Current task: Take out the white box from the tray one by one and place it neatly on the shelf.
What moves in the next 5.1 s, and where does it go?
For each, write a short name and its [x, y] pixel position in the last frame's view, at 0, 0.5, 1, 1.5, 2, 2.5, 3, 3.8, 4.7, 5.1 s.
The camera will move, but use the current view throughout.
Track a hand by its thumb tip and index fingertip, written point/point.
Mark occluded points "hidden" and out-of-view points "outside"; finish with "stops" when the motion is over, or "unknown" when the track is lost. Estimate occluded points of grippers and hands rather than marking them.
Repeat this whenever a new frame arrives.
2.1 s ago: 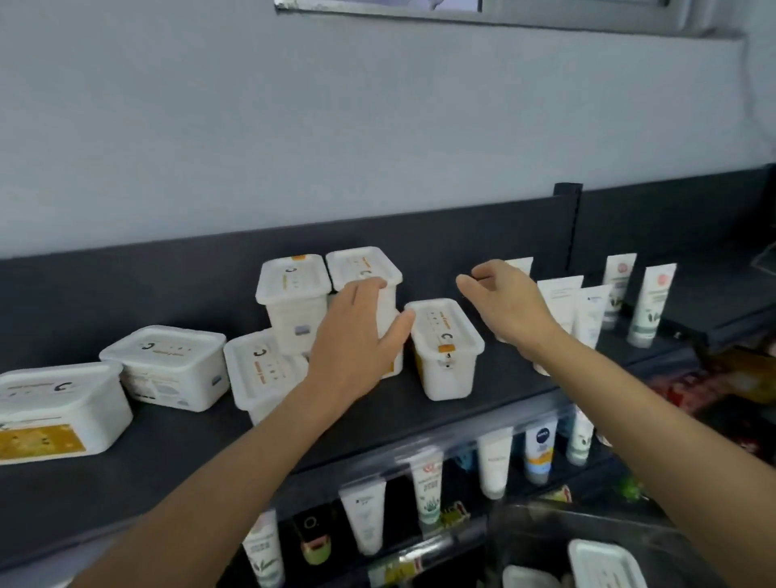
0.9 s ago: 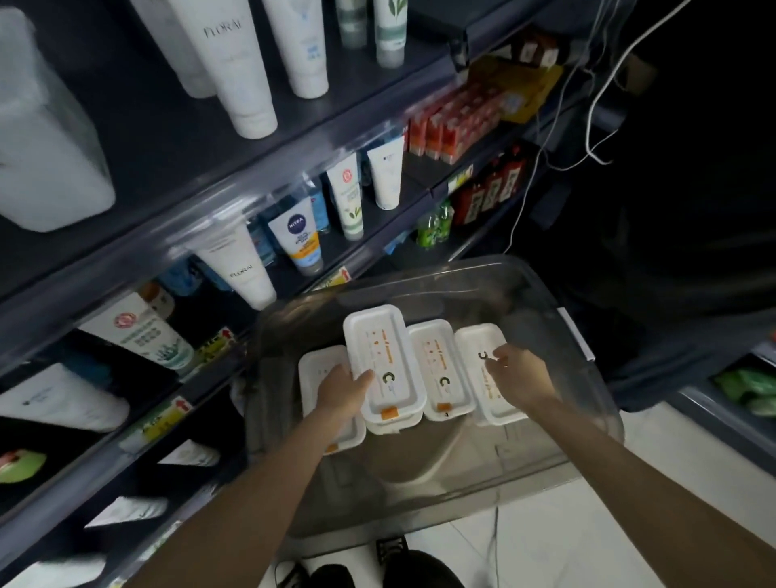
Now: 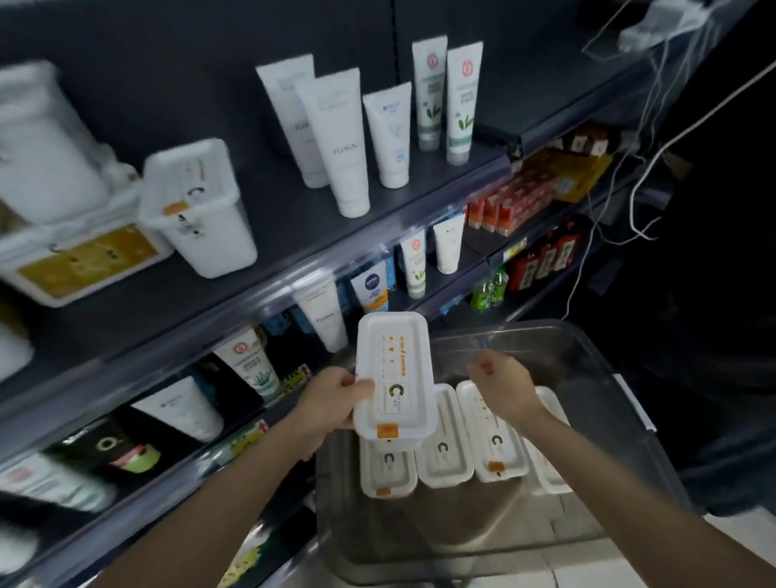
white lidded box with yellow label: [395, 378] [352, 369] [358, 394] [353, 393] [358, 366] [273, 275] outside outside outside outside
white lidded box with yellow label: [446, 443] [446, 443] [432, 427] [436, 437] [479, 402] [462, 225] outside outside outside outside
left hand: [371, 384]/[364, 394] [324, 375]/[319, 390] [332, 400]/[324, 416] [327, 403]/[321, 418] [323, 381]/[324, 400] [179, 295]/[207, 292] outside outside outside [185, 417]/[182, 393]
right hand: [472, 365]/[471, 370] [450, 428]/[452, 435] [452, 471]/[454, 476] [462, 445]/[469, 448] [540, 371]/[543, 387] [591, 186]/[576, 203] [74, 199]/[88, 220] outside outside [264, 386]/[275, 385]

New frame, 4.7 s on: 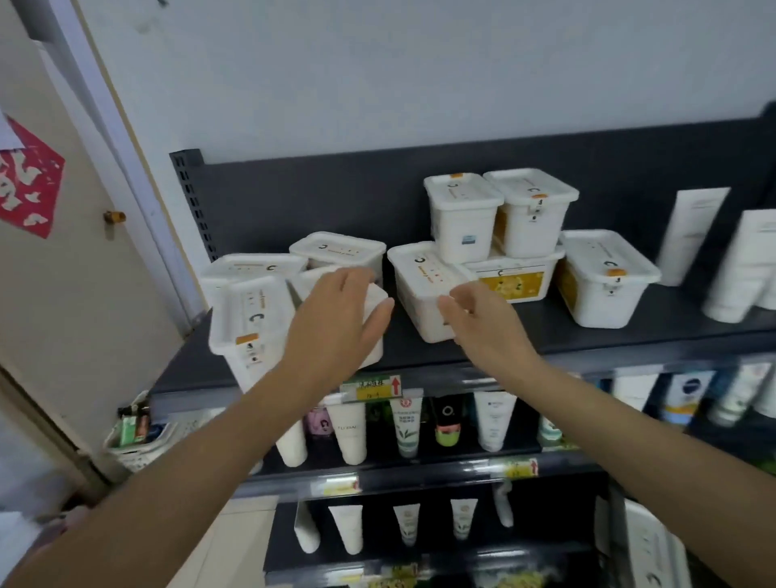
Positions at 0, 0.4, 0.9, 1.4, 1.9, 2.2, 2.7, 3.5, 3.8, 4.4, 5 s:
white lidded box with yellow label: [655, 548] [655, 548] [655, 548] [657, 556] [654, 558] [660, 571] [685, 579] [757, 511] outside [628, 258] [427, 162]
white lidded box with yellow label: outside outside outside outside outside outside outside outside outside outside [549, 136]
left hand: [384, 295]/[369, 272] [615, 422]/[597, 404] [720, 558]/[682, 543] [683, 585]/[624, 544] [672, 581]/[619, 536] [661, 587]/[635, 574] [670, 571]/[657, 580] [732, 486]/[709, 498] [749, 410]/[749, 434] [611, 228]/[609, 241] [405, 131]/[404, 148]
right hand: [442, 292]/[449, 288] [683, 432]/[678, 436] outside outside outside outside outside outside outside outside [601, 87]/[594, 95]

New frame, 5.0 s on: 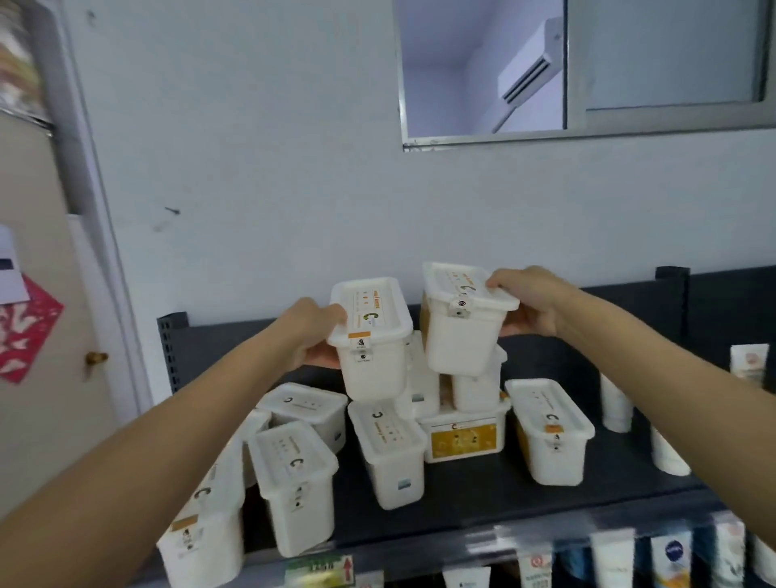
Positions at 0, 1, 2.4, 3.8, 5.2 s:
white lidded box with yellow label: [370, 335] [408, 321] hidden [436, 315] [436, 315]
white lidded box with yellow label: [464, 315] [470, 318] hidden hidden [483, 319]
white lidded box with yellow label: outside outside outside outside [306, 367]
left hand: [344, 320]/[346, 329] [387, 287]/[386, 308] outside outside [209, 378]/[197, 377]
right hand: [488, 290]/[484, 296] [481, 288]/[481, 295] outside outside [310, 348]/[309, 351]

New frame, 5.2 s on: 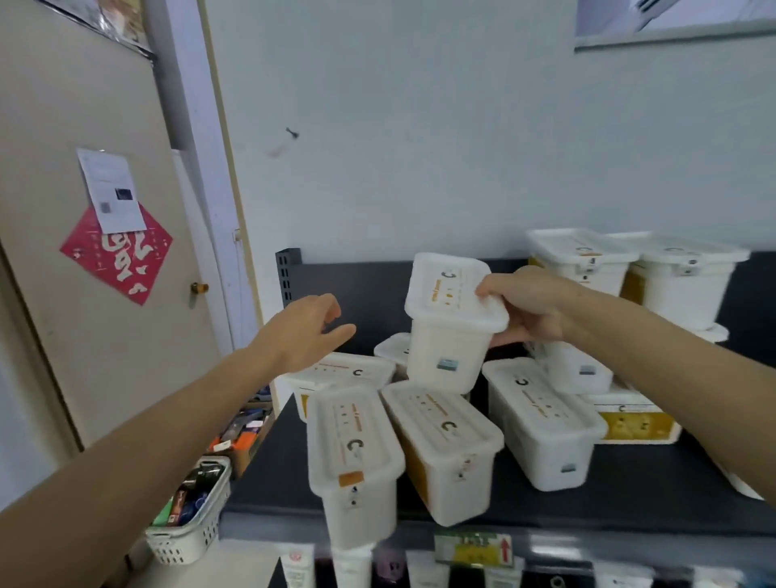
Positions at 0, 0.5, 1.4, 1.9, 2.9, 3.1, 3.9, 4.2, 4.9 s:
white lidded box with yellow label: [353, 461] [353, 461] [353, 461] [353, 461] [323, 430] [308, 409] [312, 384] stops
white lidded box with yellow label: [452, 320] [432, 327] [445, 321] [445, 321] [445, 321] [445, 321] [434, 326] [396, 321] [303, 444]
white lidded box with yellow label: [339, 376] [339, 376] [325, 378] [314, 370] [312, 348] stops
left hand: [355, 322]/[338, 319] [320, 361]/[319, 354] [302, 359]/[295, 368] [278, 355]/[272, 362] [302, 380]/[294, 387] [274, 378]/[271, 382] [389, 307]/[389, 317] [337, 297]/[339, 310] [228, 439]/[240, 441]
right hand: [477, 300]/[470, 303] [426, 320]/[435, 321] [340, 369]/[339, 370] [323, 358]/[320, 354] [367, 310]/[357, 313] [374, 307]/[369, 314] [470, 299]/[467, 298] [440, 294]/[442, 291] [324, 452]/[337, 418]

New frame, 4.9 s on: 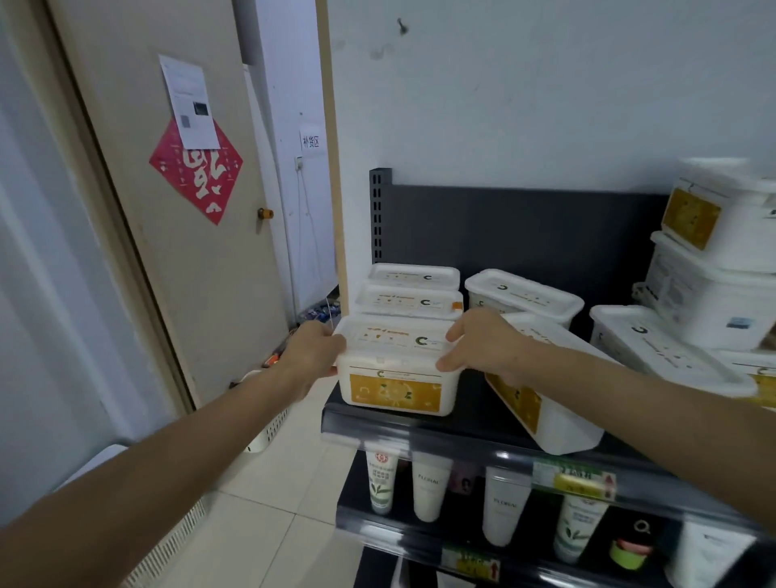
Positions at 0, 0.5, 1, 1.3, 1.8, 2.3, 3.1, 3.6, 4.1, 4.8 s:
white lidded box with yellow label: [552, 406] [552, 406] [552, 406] [552, 406] [543, 382] [514, 262] [414, 243] stops
white lidded box with yellow label: [524, 298] [524, 298] [522, 292] [518, 280] [525, 298] [525, 298] [525, 298] [525, 298] [528, 317] [523, 298]
left hand: [338, 346]/[348, 349] [397, 280]/[381, 260] [438, 278]/[431, 269] [485, 287]/[484, 289] [494, 300]/[493, 305] [451, 224]/[453, 225] [385, 248]/[378, 222] [390, 242]/[382, 211] [479, 273]/[474, 269] [452, 292]/[449, 282]
right hand: [436, 369]/[444, 340] [513, 287]/[518, 276] [512, 308]/[514, 277] [508, 304]/[539, 305] [514, 377]/[521, 334] [497, 261]/[485, 210] [444, 251]/[447, 230] [496, 274]/[500, 254] [570, 314]/[563, 316] [497, 292]/[503, 288]

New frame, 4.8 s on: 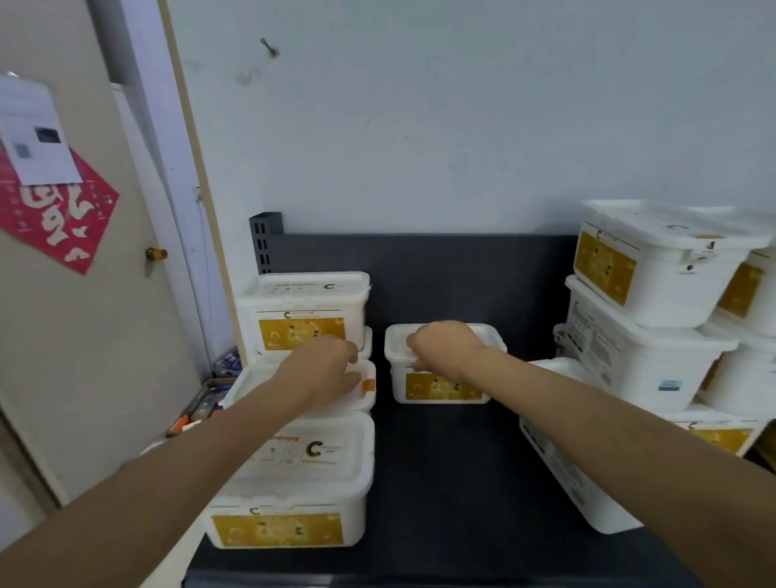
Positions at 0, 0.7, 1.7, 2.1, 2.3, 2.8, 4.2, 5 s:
white lidded box with yellow label: [661, 263] [661, 263] [625, 268] [549, 252] [467, 275] [445, 309] [452, 316] [452, 316]
white lidded box with yellow label: [584, 467] [595, 448] [610, 445] [610, 445] [610, 445] [610, 445] [593, 441] [552, 452]
left hand: [361, 367]/[357, 351] [474, 374]/[471, 360] [574, 201]/[571, 225] [491, 198]/[506, 207] [427, 228]/[423, 239] [407, 283]/[396, 306] [535, 424]/[538, 398] [592, 462]/[573, 450]
right hand: [414, 356]/[421, 349] [552, 435]/[560, 418] [717, 254]/[705, 254] [645, 229]/[624, 224] [569, 264]/[543, 249] [509, 295]/[497, 283] [612, 529]/[619, 510] [663, 346]/[647, 339]

